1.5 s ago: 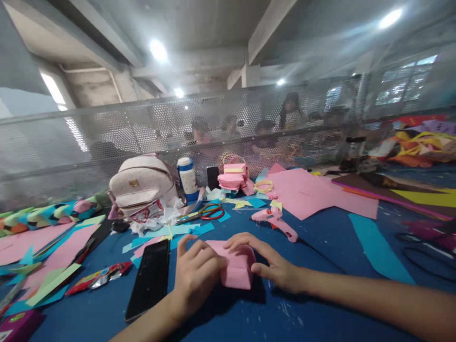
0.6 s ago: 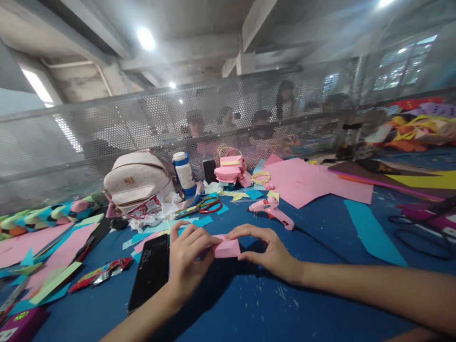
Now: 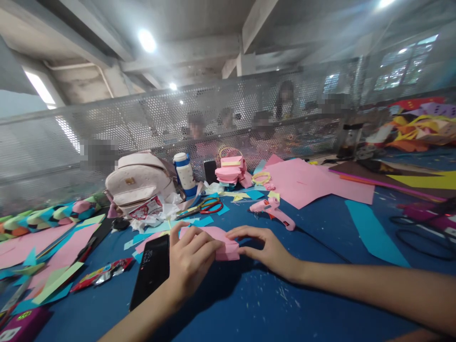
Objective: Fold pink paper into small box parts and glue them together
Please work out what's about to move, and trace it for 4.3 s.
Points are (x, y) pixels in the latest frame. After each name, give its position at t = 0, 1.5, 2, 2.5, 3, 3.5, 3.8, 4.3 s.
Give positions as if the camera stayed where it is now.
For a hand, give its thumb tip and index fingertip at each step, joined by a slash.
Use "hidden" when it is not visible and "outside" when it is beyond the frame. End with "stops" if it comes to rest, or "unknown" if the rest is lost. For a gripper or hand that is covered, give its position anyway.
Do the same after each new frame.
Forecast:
left hand: (216, 240)/(223, 245) (220, 240)/(226, 249) (221, 242)/(227, 253) (231, 253)/(236, 262) (233, 254)/(229, 233) (222, 242)/(209, 215) (221, 239)/(221, 218) (218, 230)/(220, 238)
right hand: (235, 253)/(229, 241) (240, 247)/(245, 251) (238, 255)/(243, 261) (237, 265)/(239, 265) (237, 270)/(237, 270) (236, 255)/(244, 265) (237, 256)/(242, 267) (230, 244)/(233, 246)

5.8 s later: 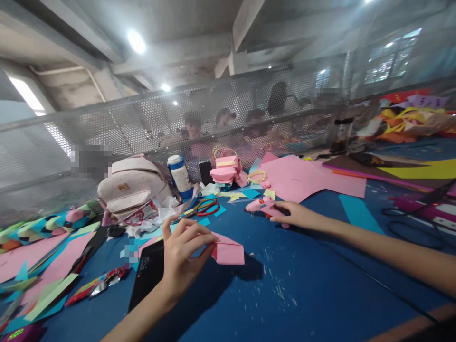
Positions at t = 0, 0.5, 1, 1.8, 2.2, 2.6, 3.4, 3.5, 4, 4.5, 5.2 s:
pink hot glue gun: (267, 207) (272, 217) (269, 230) (264, 236) (266, 237) (267, 239) (277, 239) (278, 239) (282, 242) (284, 247) (288, 258)
right hand: (268, 218)/(267, 212) (273, 233)/(267, 230) (270, 248)/(263, 242) (262, 251)/(274, 244) (263, 251)/(278, 244) (264, 251)/(282, 244) (274, 251)/(294, 246) (275, 251)/(295, 246) (280, 252)/(298, 249) (282, 256)/(306, 255) (290, 258)/(313, 260)

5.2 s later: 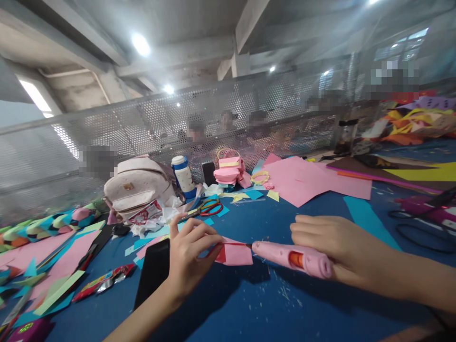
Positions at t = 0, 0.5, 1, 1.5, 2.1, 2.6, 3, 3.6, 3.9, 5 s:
pink hot glue gun: (294, 257) (295, 257) (299, 226) (279, 200) (277, 212) stops
right hand: (296, 258)/(319, 260) (298, 259)/(321, 261) (296, 239)/(306, 238) (275, 209)/(282, 216) (279, 254)/(266, 214) (242, 264)/(237, 241) (245, 264)/(239, 242) (245, 265)/(240, 242) (246, 267)/(239, 244) (246, 271)/(239, 247)

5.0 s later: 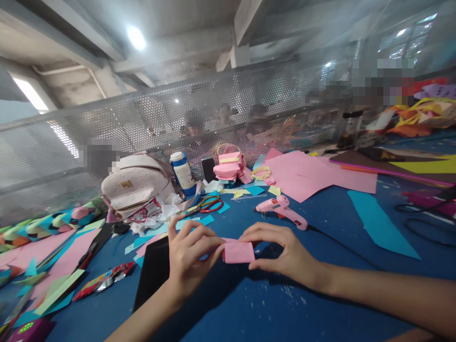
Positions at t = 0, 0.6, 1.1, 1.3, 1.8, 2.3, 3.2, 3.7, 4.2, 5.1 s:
right hand: (248, 270)/(240, 245) (249, 269)/(246, 243) (249, 269)/(246, 245) (249, 270)/(247, 244) (249, 271)/(248, 246) (248, 273)/(246, 246) (249, 276)/(243, 247) (248, 278)/(242, 248) (249, 280)/(242, 249) (250, 289)/(238, 243)

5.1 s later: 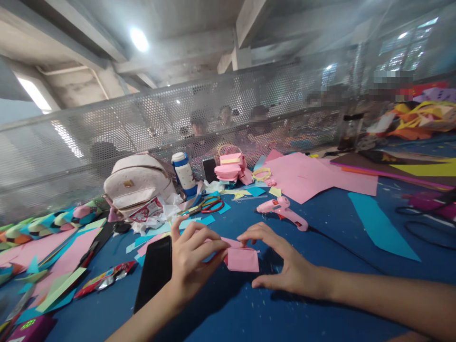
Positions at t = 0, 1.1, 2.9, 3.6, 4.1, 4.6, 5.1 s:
folded pink paper box: (240, 256) (240, 251) (220, 252) (232, 261) (241, 288) (243, 294) (248, 293)
left hand: (228, 241)/(230, 248) (225, 240)/(234, 246) (224, 273)/(238, 287) (195, 230)/(210, 233) (207, 243)/(219, 243) (217, 270)/(232, 282) (232, 270)/(229, 263)
right hand: (251, 289)/(240, 242) (252, 258)/(248, 227) (248, 249)/(233, 252) (247, 265)/(240, 243) (251, 263)/(249, 254) (256, 258)/(247, 260) (265, 264)/(261, 262)

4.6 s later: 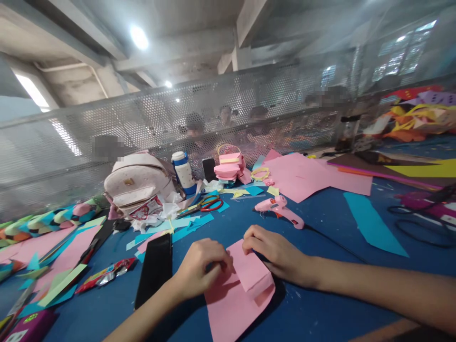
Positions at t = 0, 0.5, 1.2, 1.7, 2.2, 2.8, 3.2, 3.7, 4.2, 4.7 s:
folded pink paper box: (240, 288) (245, 287) (250, 259) (247, 246) (249, 251) (249, 258) (248, 256) (249, 257) (250, 264) (254, 267)
left hand: (216, 265)/(230, 277) (230, 266)/(228, 259) (226, 242)/(227, 247) (230, 233)/(231, 240) (233, 237)/(232, 249) (231, 243)/(231, 254) (234, 244)/(239, 249) (235, 245)/(240, 253) (237, 248)/(243, 255) (246, 256)/(247, 259)
right hand: (253, 254)/(245, 256) (262, 259)/(258, 257) (266, 230)/(256, 228) (261, 266)/(254, 233) (262, 273)/(255, 241) (261, 276)/(255, 248) (260, 275)/(254, 245) (260, 280)/(252, 249) (263, 298)/(248, 258) (263, 299)/(250, 253)

